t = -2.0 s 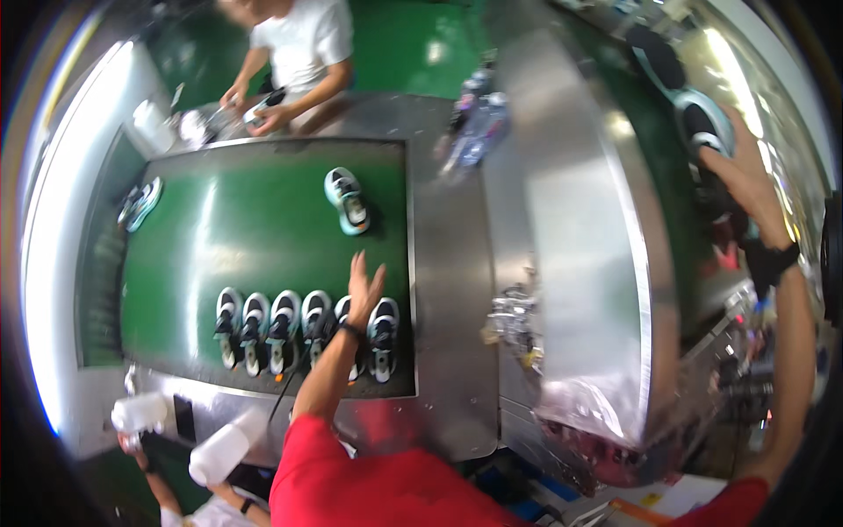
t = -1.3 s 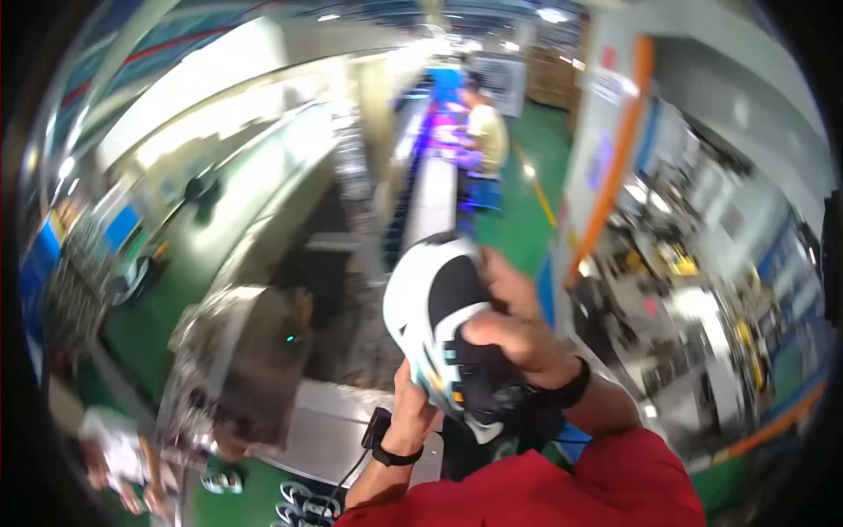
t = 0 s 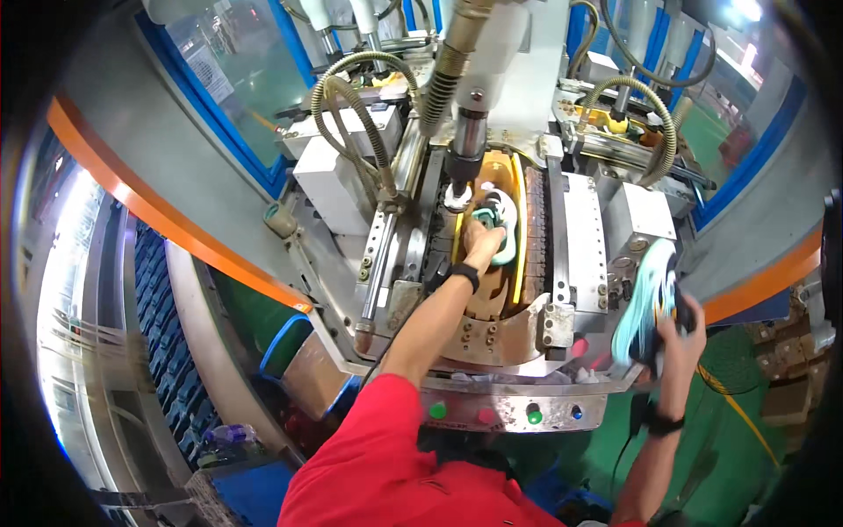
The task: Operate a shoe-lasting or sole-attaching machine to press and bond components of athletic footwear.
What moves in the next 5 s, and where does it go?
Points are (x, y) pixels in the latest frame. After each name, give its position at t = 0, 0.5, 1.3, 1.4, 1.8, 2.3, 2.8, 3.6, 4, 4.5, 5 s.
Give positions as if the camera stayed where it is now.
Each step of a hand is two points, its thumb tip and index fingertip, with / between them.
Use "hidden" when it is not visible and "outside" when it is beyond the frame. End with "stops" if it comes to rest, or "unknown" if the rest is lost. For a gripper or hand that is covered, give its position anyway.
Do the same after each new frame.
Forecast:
black, white and turquoise sneaker: (651, 306) (490, 217) (479, 228) (479, 228) hidden hidden hidden hidden hidden hidden hidden
black, white and turquoise sneaker: (495, 224) (329, 386) (346, 520) outside outside outside outside outside stops
black, white and turquoise sneaker: hidden hidden hidden hidden hidden hidden hidden hidden outside (445, 412) (641, 365)
black, white and turquoise sneaker: hidden hidden hidden hidden hidden hidden hidden hidden hidden (514, 344) (490, 211)
left hand: (498, 231)/(484, 225) (327, 426)/(317, 398) (363, 523)/(360, 513) outside/(356, 526) outside outside outside outside outside/(190, 520) (406, 421)/(419, 386) (508, 231)/(474, 213)
right hand: (662, 326)/(678, 300) (484, 205)/(502, 193) (427, 369)/(421, 365) (425, 365)/(422, 361) (244, 430)/(234, 424) unknown

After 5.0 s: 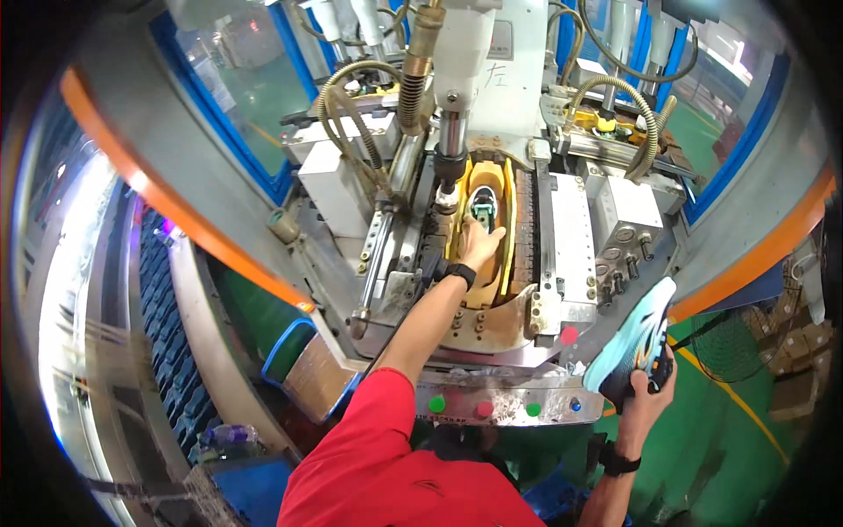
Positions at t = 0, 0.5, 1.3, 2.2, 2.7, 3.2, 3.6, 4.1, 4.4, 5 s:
black, white and turquoise sneaker: (635, 345) (535, 225) (461, 236) hidden hidden hidden hidden hidden hidden hidden
black, white and turquoise sneaker: (483, 212) (455, 283) (304, 436) outside outside outside stops
black, white and turquoise sneaker: hidden hidden hidden hidden hidden hidden hidden (216, 511) (392, 405) (623, 328)
black, white and turquoise sneaker: hidden hidden hidden hidden hidden hidden hidden hidden (528, 326) (487, 212)
left hand: (501, 231)/(469, 217) (443, 303)/(449, 294) (328, 463)/(323, 452) outside outside outside outside outside/(223, 501) (384, 433)/(370, 385) (503, 233)/(473, 216)
right hand: (639, 368)/(662, 343) (541, 214)/(556, 210) (417, 370)/(413, 364) (173, 469)/(164, 470) unknown

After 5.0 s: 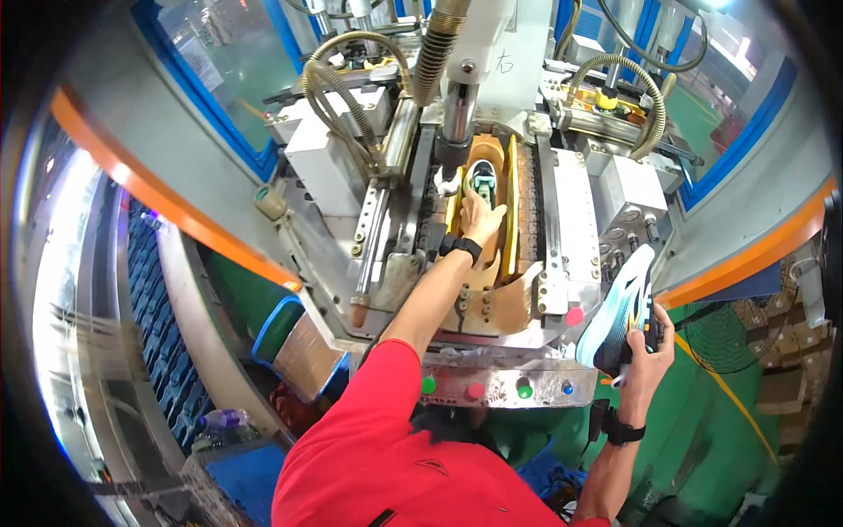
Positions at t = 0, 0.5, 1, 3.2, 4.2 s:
black, white and turquoise sneaker: (623, 314) (512, 199) (471, 189) hidden hidden
black, white and turquoise sneaker: (482, 186) (424, 275) (280, 380) outside outside
left hand: (498, 208)/(467, 190) (426, 307)/(432, 296) (295, 417)/(297, 402) outside outside
right hand: (636, 331)/(652, 305) (515, 183)/(534, 173) (467, 211)/(478, 186) (259, 194)/(240, 176) unknown

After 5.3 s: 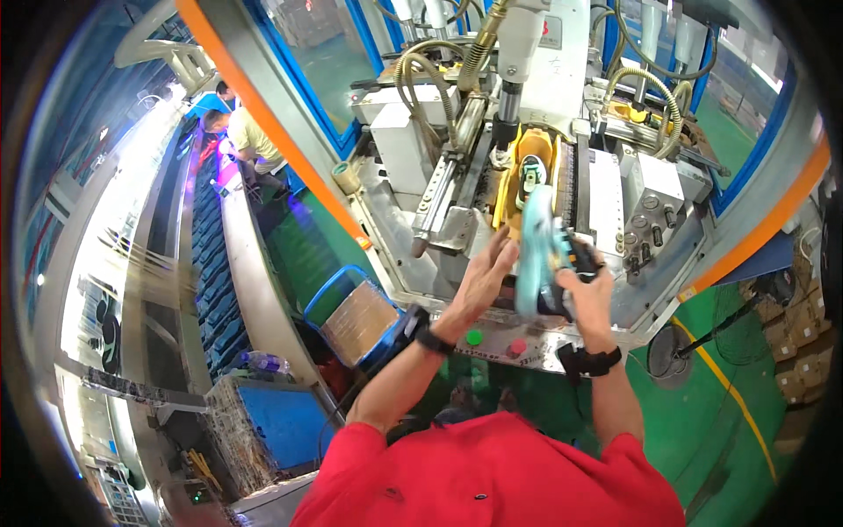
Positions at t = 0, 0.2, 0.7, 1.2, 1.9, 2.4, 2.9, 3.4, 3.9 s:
black, white and turquoise sneaker: (551, 254) (618, 237) (614, 184) (525, 182) (514, 166) (514, 166) (514, 166) hidden hidden
black, white and turquoise sneaker: (532, 177) (529, 178) (529, 196) (385, 246) (375, 305) (373, 317) (362, 367) (357, 467) outside
left hand: (512, 244)/(505, 232) (536, 196)/(513, 196) (529, 199)/(528, 200) (373, 295)/(373, 285) (359, 345)/(362, 342) (365, 349)/(367, 342) (370, 393)/(366, 381) (373, 465)/(372, 457) outside
right hand: (560, 273)/(572, 244) (628, 260)/(643, 237) (630, 191)/(642, 185) (529, 174)/(543, 167) (454, 330)/(454, 322) (518, 32)/(532, 17) (538, 63)/(531, 46) outside (142, 471)/(123, 459)

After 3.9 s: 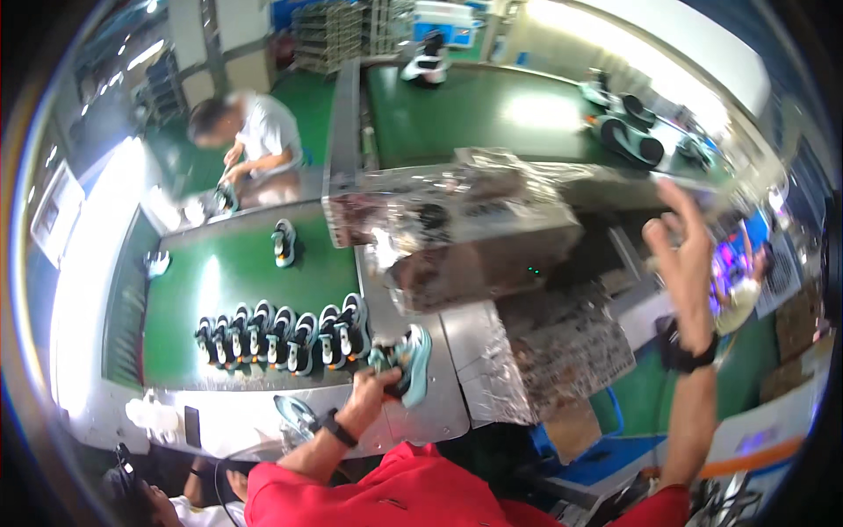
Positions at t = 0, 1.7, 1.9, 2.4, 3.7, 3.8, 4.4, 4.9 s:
black, white and turquoise sneaker: (402, 364) hidden hidden hidden hidden hidden (311, 238) (311, 238)
black, white and turquoise sneaker: (425, 63) hidden hidden hidden outside outside hidden hidden
black, white and turquoise sneaker: hidden outside outside outside (604, 518) (587, 525) (419, 407) (379, 307)
left hand: (398, 372)/(400, 369) (697, 457)/(704, 470) outside outside (588, 522)/(586, 513) (569, 526)/(568, 521) (421, 407)/(416, 404) (393, 331)/(369, 315)
right hand: (651, 223)/(663, 181) outside outside unknown

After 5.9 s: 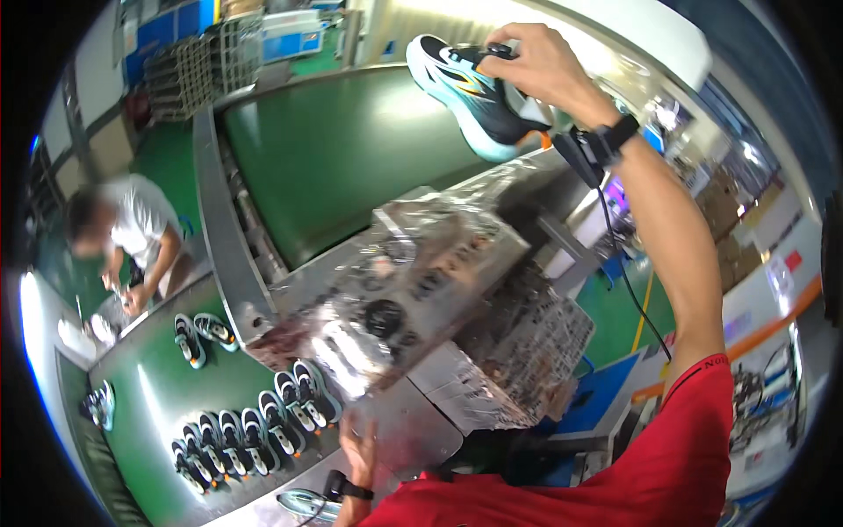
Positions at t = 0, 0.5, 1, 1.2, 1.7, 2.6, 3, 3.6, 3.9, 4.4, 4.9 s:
black, white and turquoise sneaker: hidden hidden hidden (696, 519) (705, 503) (662, 473) (614, 510) (288, 390) (232, 332) (218, 313) (225, 314)
black, white and turquoise sneaker: (474, 95) (672, 418) outside outside outside (671, 502) (671, 502) hidden hidden hidden hidden
black, white and turquoise sneaker: hidden hidden hidden hidden hidden hidden (402, 72) (402, 72) (402, 72) (434, 70) (503, 106)
left hand: (374, 423)/(349, 408) (656, 415)/(658, 401) (669, 517)/(661, 512) (661, 518)/(662, 502) (662, 507)/(658, 507) (599, 476)/(595, 473) (543, 500)/(539, 495) (291, 382)/(295, 387) (243, 331)/(239, 336) (239, 327)/(228, 331) (364, 390)/(363, 381)
right hand: (494, 63)/(495, 41) (676, 442)/(691, 418) outside outside outside (606, 499)/(608, 495) (579, 488)/(581, 486) (594, 203)/(589, 173) (436, 71)/(412, 37) (437, 61)/(442, 42) (564, 88)/(560, 73)

